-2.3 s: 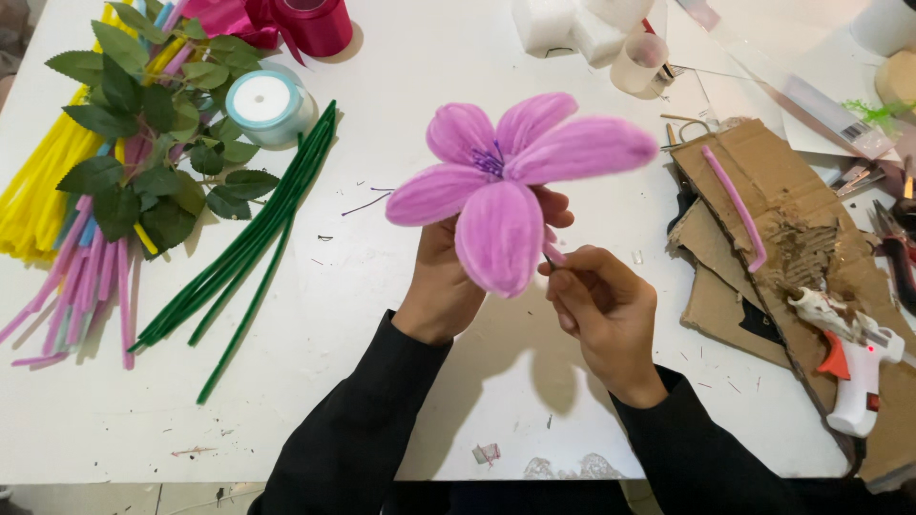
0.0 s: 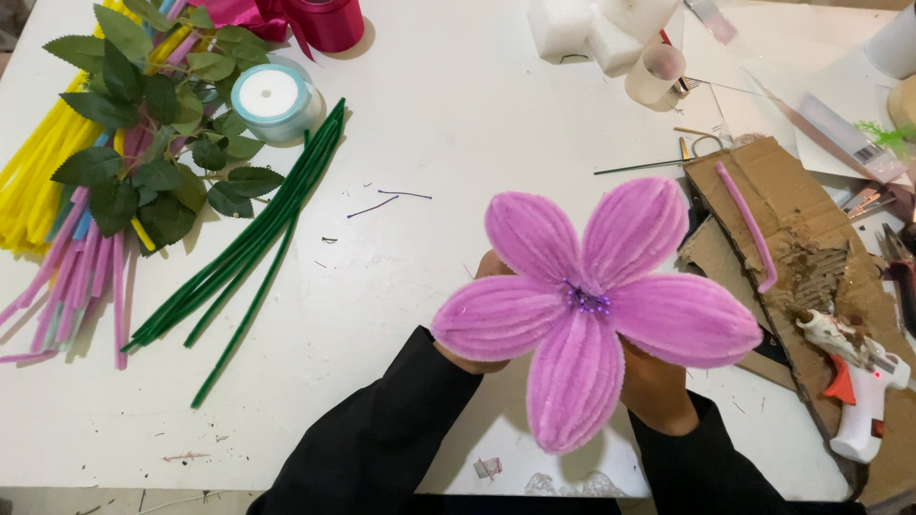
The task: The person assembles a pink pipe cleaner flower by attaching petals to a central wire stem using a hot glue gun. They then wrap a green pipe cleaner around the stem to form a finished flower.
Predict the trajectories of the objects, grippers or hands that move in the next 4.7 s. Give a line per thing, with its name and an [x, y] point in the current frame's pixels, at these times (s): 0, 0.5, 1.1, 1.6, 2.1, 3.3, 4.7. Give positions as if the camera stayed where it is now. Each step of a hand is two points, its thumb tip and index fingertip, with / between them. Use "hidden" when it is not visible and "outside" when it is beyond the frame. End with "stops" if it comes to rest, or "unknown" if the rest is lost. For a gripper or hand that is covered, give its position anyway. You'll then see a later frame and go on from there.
pink pipe cleaner flower: [584, 303] [595, 314] [585, 322] [591, 252] [606, 246] [466, 155] [502, 152]
green pipe cleaner: hidden hidden hidden hidden hidden [193, 303] [590, 179]
bunch of green pipe cleaners: [258, 236] [258, 236] [258, 236] [258, 236] [258, 236] [177, 288] [285, 292]
left hand: [557, 291]/[482, 351] [498, 288]/[467, 343] [558, 312]/[499, 366] [547, 287]/[549, 277] [583, 291]/[597, 282] [463, 182]/[485, 174] [472, 182]/[515, 211]
right hand: [609, 351]/[628, 346] [665, 409]/[639, 391] [610, 337]/[631, 305] [631, 327]/[603, 299] [605, 316]/[601, 357] [217, 273]/[224, 269] [642, 193]/[640, 195]

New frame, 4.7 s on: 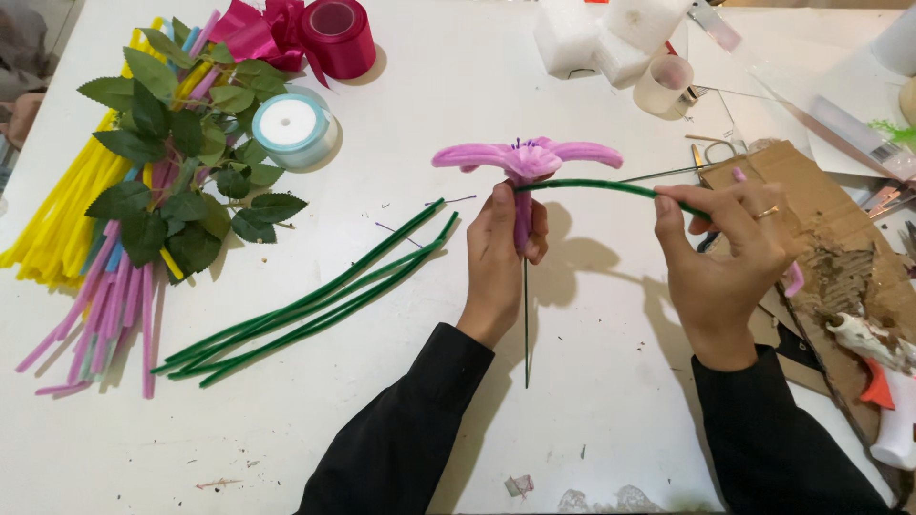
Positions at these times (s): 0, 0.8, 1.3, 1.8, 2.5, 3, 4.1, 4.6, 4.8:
pink pipe cleaner flower: [527, 163] [595, 216] [605, 217] [616, 216] [625, 239] [561, 200] [602, 230] [585, 245] [572, 259]
green pipe cleaner: [615, 186] [718, 192] [802, 284] [792, 306] [810, 305] [695, 281] [713, 191] [712, 176] [637, 170]
left hand: [499, 194]/[540, 220] [600, 265]/[604, 248] [598, 256]/[612, 238] [602, 258]/[608, 239] [596, 269]/[603, 249] [553, 238]/[546, 232] [602, 279]/[588, 243] [597, 270]/[595, 227] [579, 277]/[584, 222]
right hand: [668, 197]/[666, 200] [668, 250]/[721, 229] [647, 261]/[653, 251] [649, 271]/[666, 261] [674, 262]/[693, 235] [606, 308]/[682, 306] [627, 256]/[580, 281] [625, 272]/[584, 299] [589, 297]/[561, 288]

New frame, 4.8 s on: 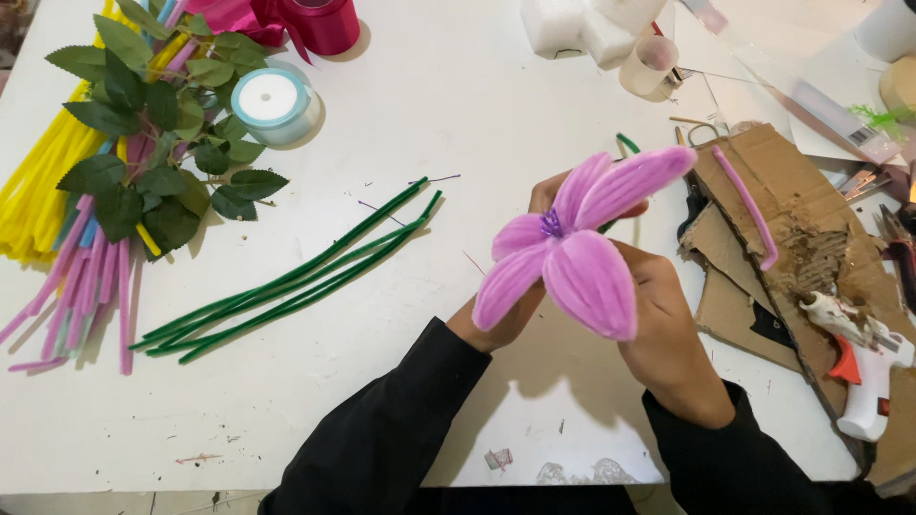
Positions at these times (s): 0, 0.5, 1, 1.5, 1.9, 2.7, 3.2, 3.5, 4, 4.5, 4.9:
pink pipe cleaner flower: [561, 236] [571, 234] [562, 235] [564, 207] [563, 197] [561, 210] [562, 207] [577, 213] [576, 195] [558, 198] [554, 201]
green pipe cleaner: [627, 146] [581, 161] [577, 150] [577, 142] [548, 133] [491, 152] [489, 154] [491, 163] [488, 166] [484, 164] [476, 156]
left hand: [568, 256]/[574, 202] [549, 256]/[561, 227] [558, 268]/[568, 250] [575, 239]/[564, 219] [568, 238]/[557, 220] [498, 224]/[496, 211] [573, 243]/[566, 219] [585, 245]/[576, 217] [588, 239]/[577, 205] [571, 222]/[578, 200] [561, 220]/[564, 191]
right hand: [577, 271]/[550, 263] [603, 256]/[588, 263] [591, 262]/[596, 294] [589, 257]/[576, 289] [585, 247]/[562, 232] [591, 242]/[578, 233] [585, 230]/[595, 226] [594, 239]/[611, 240] [589, 220]/[599, 238] [580, 230]/[585, 228] [576, 233]/[586, 232]

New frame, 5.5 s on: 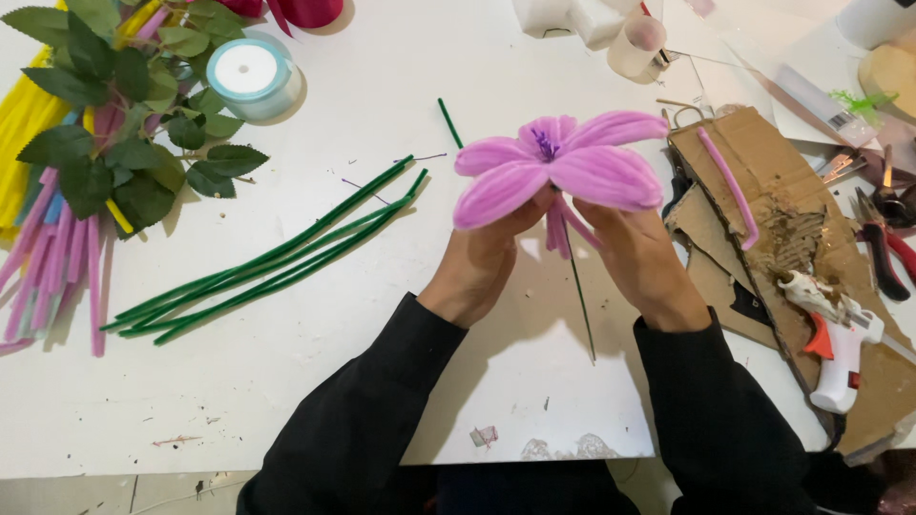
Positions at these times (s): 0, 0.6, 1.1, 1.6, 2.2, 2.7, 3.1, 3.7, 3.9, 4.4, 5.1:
pink pipe cleaner flower: [551, 164] [541, 163] [546, 165] [551, 175] [536, 176] [529, 176] [521, 166] [534, 164] [529, 164] [511, 164] [529, 163]
green pipe cleaner: [451, 124] [535, 130] [559, 157] [586, 186] hidden hidden hidden hidden [552, 181] [543, 204] [574, 255]
left hand: [543, 198]/[556, 198] [543, 214]/[545, 164] [538, 201]/[551, 161] [557, 219]/[568, 176] [553, 230]/[545, 188] [542, 213]/[549, 218] [532, 200]/[532, 201] [541, 202]/[540, 200] [548, 212]/[546, 199] [534, 200]/[533, 205] [537, 203]/[541, 183]
right hand: [585, 191]/[539, 169] [569, 204]/[563, 195] [583, 202]/[590, 194] [595, 195]/[606, 182] [559, 220]/[569, 213] [564, 205]/[573, 225] [557, 213]/[559, 204] [570, 218]/[548, 245] [572, 217]/[554, 215] [559, 207]/[553, 193] [571, 223]/[561, 223]

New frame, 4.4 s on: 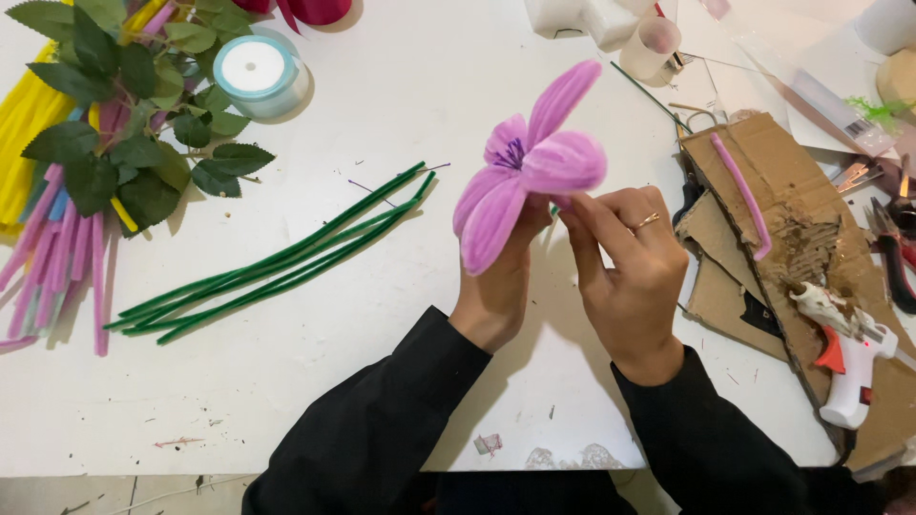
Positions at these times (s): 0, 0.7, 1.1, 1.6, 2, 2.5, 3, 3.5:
pink pipe cleaner flower: [522, 169] [541, 168] [516, 170] [539, 162] [521, 193] [517, 196] [524, 185] [526, 180]
green pipe cleaner: [554, 210] [584, 263] [555, 259] [570, 256] hidden hidden hidden hidden
left hand: [545, 206]/[543, 212] [548, 209]/[552, 189] [553, 201]/[545, 185] [558, 215]/[562, 212] [535, 263]/[542, 250] [517, 235]/[505, 210] [534, 233]/[529, 200] [547, 228]/[541, 200]
right hand: [570, 214]/[565, 200] [582, 231]/[572, 231] [572, 205]/[568, 200] [572, 225]/[561, 228] [568, 238]/[555, 260] [565, 238]/[548, 254] [568, 234]/[551, 254] [570, 230]/[559, 237]

